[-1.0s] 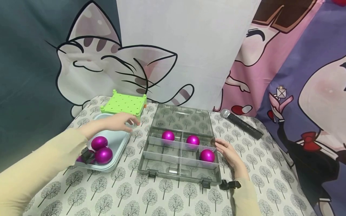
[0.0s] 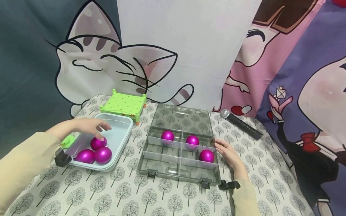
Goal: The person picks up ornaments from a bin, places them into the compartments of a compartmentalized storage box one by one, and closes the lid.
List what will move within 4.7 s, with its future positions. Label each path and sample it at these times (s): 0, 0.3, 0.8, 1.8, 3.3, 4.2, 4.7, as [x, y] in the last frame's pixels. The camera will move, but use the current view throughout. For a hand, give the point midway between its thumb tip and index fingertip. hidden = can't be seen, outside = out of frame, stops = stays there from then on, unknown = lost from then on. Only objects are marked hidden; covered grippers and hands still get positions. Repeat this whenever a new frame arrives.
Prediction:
magenta ball ornament: [98, 143] [98, 143] [99, 142] [106, 132] [166, 126] [187, 144] [190, 149]
left hand: [105, 135] [103, 139] [100, 145] [107, 135] [169, 129] [191, 148] [193, 153]

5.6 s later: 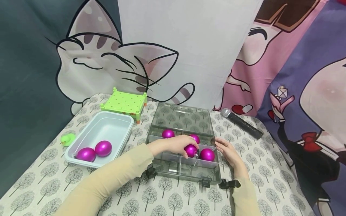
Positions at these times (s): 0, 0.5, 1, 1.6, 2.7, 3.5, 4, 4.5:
left hand: [193, 154] [193, 155] [186, 141] [157, 127] [112, 132] [107, 147] [106, 152] [105, 152]

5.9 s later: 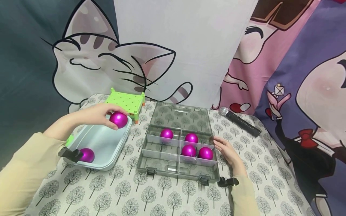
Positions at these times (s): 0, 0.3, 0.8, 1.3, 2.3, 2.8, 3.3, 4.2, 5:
magenta ball ornament: [118, 119] [131, 114] [152, 120] [166, 130] [173, 145] [173, 147] stops
left hand: [122, 122] [134, 116] [156, 122] [170, 131] [177, 150] [176, 151] [177, 150] [165, 140] [131, 133]

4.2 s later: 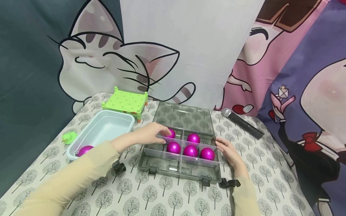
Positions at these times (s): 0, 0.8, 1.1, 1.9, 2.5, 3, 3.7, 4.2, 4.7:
magenta ball ornament: [86, 151] [86, 151] [86, 151] [86, 151] [89, 153] [91, 153] [109, 138] [122, 130] [143, 130]
left hand: [167, 140] [134, 132] [124, 132] [100, 147] [92, 156] [92, 157] [113, 140] [126, 131] [146, 131]

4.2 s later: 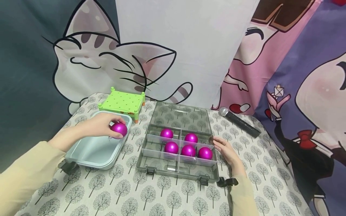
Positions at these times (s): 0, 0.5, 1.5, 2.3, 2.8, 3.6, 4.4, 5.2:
magenta ball ornament: [119, 130] [140, 130] [159, 140] [158, 143] [157, 144] [153, 146] stops
left hand: [123, 132] [143, 131] [162, 143] [160, 146] [159, 146] [161, 121] [154, 110] [152, 116]

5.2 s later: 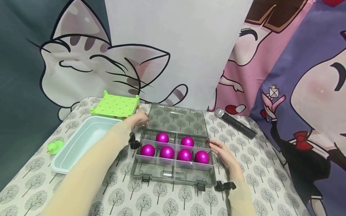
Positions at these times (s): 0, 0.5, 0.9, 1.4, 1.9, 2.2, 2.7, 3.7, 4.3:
translucent gray storage box lid: [176, 119] [178, 113] [180, 110] [181, 111] [181, 118] [181, 122] [179, 137] [174, 153] [173, 155]
left hand: [147, 120] [147, 114] [146, 113] [148, 111] [144, 114] [141, 120] [139, 129] [140, 141] [149, 151]
right hand: [210, 144] [209, 143] [209, 143] [210, 143] [214, 138] [215, 135] [211, 142] [211, 146] [188, 146]

